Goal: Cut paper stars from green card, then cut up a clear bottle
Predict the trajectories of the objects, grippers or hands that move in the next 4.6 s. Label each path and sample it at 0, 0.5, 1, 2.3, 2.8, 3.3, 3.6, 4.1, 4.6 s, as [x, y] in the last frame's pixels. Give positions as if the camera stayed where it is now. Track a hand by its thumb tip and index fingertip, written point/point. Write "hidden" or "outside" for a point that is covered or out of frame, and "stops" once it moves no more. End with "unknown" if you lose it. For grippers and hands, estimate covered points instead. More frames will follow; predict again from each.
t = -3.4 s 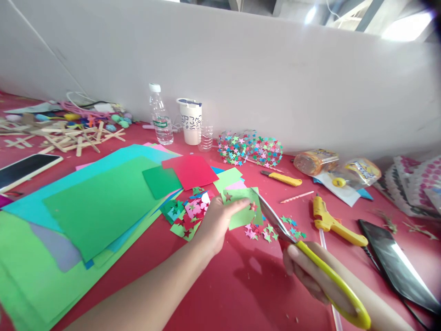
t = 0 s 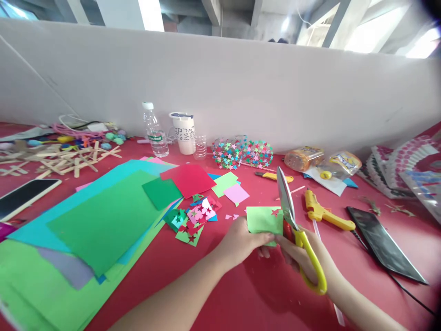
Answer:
yellow-handled scissors: [296, 231] [288, 231] [284, 239] [288, 239] [287, 238] [285, 235] [286, 239] [285, 243] [284, 243]
light green card with star cutouts: [265, 223] [236, 195] [231, 191] [233, 190] [236, 189] [234, 190] [233, 190] [234, 194] [235, 194]
left hand: [277, 236]/[277, 236] [250, 204]/[248, 208] [246, 200]/[244, 202] [244, 202]/[243, 204] [243, 202]/[238, 200] [242, 198]/[244, 203] [246, 199]/[247, 200] [249, 200]/[247, 193] [250, 200]/[248, 190]
right hand: [273, 236]/[290, 257] [273, 240]/[284, 252] [272, 252]/[290, 258] [278, 238]/[290, 262] [275, 237]/[290, 263] [279, 237]/[287, 261] [279, 241]/[280, 262] [276, 247]/[273, 264] [279, 250]/[273, 270]

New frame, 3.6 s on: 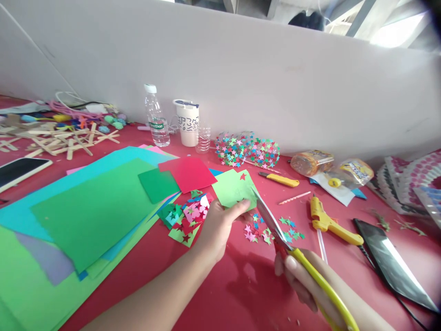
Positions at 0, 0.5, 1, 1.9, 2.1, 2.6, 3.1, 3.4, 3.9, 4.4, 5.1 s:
light green card with star cutouts: [236, 191] [237, 196] [238, 195] [238, 195] [236, 191] [242, 182] [242, 179] [243, 178] [249, 178] [253, 180] [243, 183]
left hand: [250, 202]/[251, 203] [254, 205]/[252, 196] [255, 205]/[254, 192] [255, 205]/[253, 202] [250, 203]/[247, 202] [246, 200]/[243, 207] [244, 197]/[241, 201] [242, 197]/[243, 201] [241, 195]/[241, 203] [245, 196]/[245, 207] [247, 199]/[249, 210]
right hand: [284, 254]/[280, 275] [279, 260]/[272, 277] [283, 265]/[272, 283] [281, 252]/[282, 285] [279, 251]/[285, 283] [274, 250]/[282, 276] [265, 259]/[283, 278] [267, 256]/[283, 278] [268, 257]/[286, 280] [278, 264]/[292, 287] [278, 253]/[285, 283]

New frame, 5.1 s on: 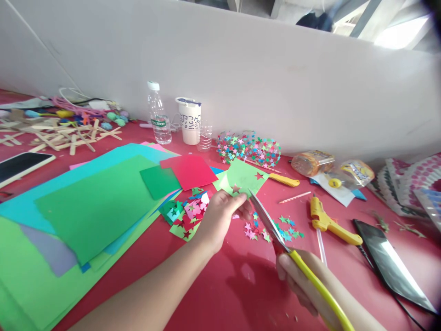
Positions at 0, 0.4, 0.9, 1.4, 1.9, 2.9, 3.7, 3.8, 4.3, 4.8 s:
light green card with star cutouts: [245, 180] [244, 180] [249, 177] [257, 178] [259, 179] [259, 181] [256, 182] [251, 176] [244, 178] [245, 178]
left hand: [248, 196]/[250, 207] [246, 198]/[248, 208] [248, 197]/[251, 206] [247, 193]/[246, 204] [247, 194]/[247, 205] [247, 193]/[245, 203] [244, 193]/[241, 203] [245, 195]/[244, 203] [250, 197]/[250, 202] [251, 196]/[252, 206]
right hand: [278, 249]/[284, 279] [279, 247]/[283, 277] [275, 248]/[284, 277] [281, 257]/[276, 273] [276, 253]/[283, 280] [272, 250]/[287, 280] [274, 253]/[287, 283] [278, 253]/[284, 281] [279, 255]/[278, 279] [275, 252]/[282, 284]

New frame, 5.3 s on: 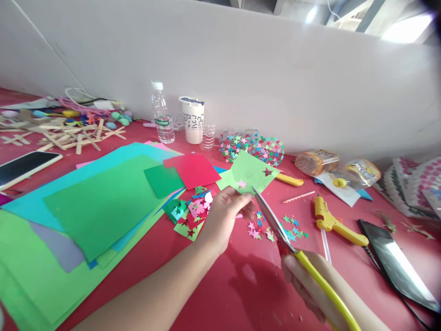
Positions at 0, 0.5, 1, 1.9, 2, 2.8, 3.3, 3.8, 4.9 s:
light green card with star cutouts: [251, 175] [260, 177] [268, 186] [272, 189] [274, 190] [272, 200] [272, 199] [272, 197] [264, 179]
right hand: [281, 250]/[292, 283] [273, 251]/[286, 279] [285, 258]/[286, 280] [278, 251]/[288, 283] [278, 251]/[288, 283] [275, 254]/[292, 283] [275, 255]/[293, 283] [273, 253]/[292, 282] [284, 255]/[287, 281]

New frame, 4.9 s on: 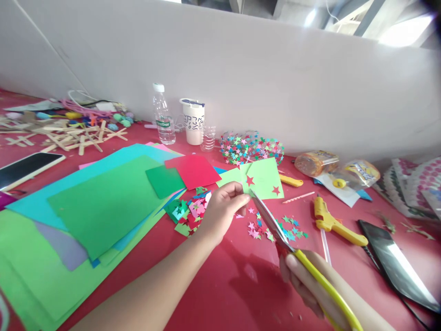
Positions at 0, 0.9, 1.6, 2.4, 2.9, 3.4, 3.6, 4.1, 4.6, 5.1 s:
light green card with star cutouts: [263, 179] [264, 182] [254, 183] [260, 184] [259, 183] [259, 182] [260, 184] [270, 183] [264, 203] [264, 204]
left hand: [249, 197]/[246, 203] [249, 199]/[246, 206] [242, 192]/[238, 194] [252, 198]/[249, 201] [252, 198]/[250, 203] [252, 197]/[251, 202] [249, 195]/[247, 199] stops

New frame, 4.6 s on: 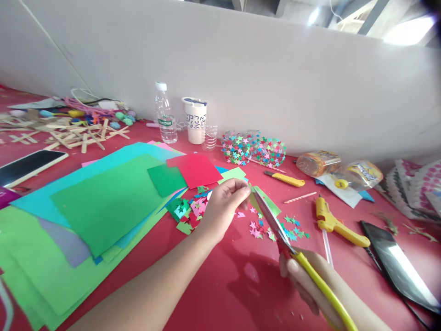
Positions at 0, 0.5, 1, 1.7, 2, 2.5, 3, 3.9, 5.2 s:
yellow-handled scissors: [295, 255] [297, 253] [297, 253] [295, 253] [295, 254] [295, 253] [296, 254] [292, 253] [330, 222]
light green card with star cutouts: [266, 202] [266, 203] [264, 203] [262, 205] [262, 205] [267, 205] [272, 208] [274, 201] [294, 209]
left hand: [250, 189]/[250, 195] [250, 189]/[250, 196] [251, 191]/[252, 198] [249, 191]/[250, 197] [249, 192]/[249, 199] [251, 192]/[251, 197] [253, 195]/[252, 200] [255, 199]/[255, 202] [263, 222]/[263, 227]
right hand: [286, 256]/[288, 277] [285, 252]/[290, 281] [284, 249]/[291, 281] [280, 250]/[293, 282] [278, 251]/[292, 283] [286, 252]/[285, 277] [288, 257]/[285, 277] [278, 250]/[286, 282] [306, 220]/[318, 237]

